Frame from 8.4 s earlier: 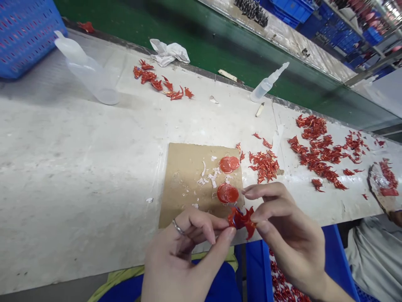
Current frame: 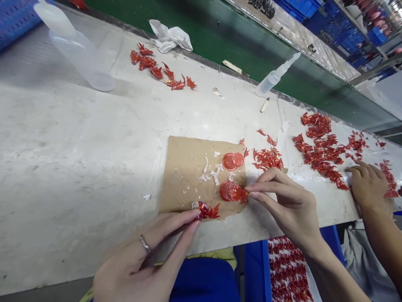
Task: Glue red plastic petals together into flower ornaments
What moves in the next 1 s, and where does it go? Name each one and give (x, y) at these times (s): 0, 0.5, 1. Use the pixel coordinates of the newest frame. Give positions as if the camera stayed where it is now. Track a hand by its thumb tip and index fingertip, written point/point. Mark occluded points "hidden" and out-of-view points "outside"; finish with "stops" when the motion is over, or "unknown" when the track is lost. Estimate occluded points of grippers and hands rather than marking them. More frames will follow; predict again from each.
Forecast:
red plastic flower ornament: (208, 211) (224, 214) (234, 223)
red plastic petal: (244, 195) (284, 221) (241, 232)
left hand: (193, 221)/(193, 213) (204, 222)/(204, 217) (222, 227)/(197, 260)
right hand: (249, 192)/(245, 188) (286, 213)/(280, 214) (249, 227)/(241, 231)

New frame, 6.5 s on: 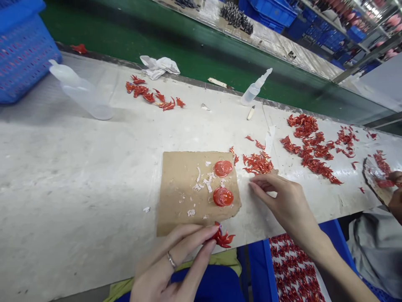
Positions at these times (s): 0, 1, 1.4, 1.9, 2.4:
red plastic flower ornament: (222, 237) (208, 221) (209, 220) (211, 218) (227, 222)
red plastic petal: (248, 187) (232, 199) (233, 199) (260, 208) (236, 239)
left hand: (206, 238)/(216, 232) (197, 229)/(202, 224) (197, 230)/(201, 226) (197, 228)/(200, 222) (210, 234)/(195, 268)
right hand: (253, 184)/(249, 184) (236, 194)/(231, 193) (237, 194)/(232, 194) (259, 198)/(255, 200) (242, 234)/(237, 239)

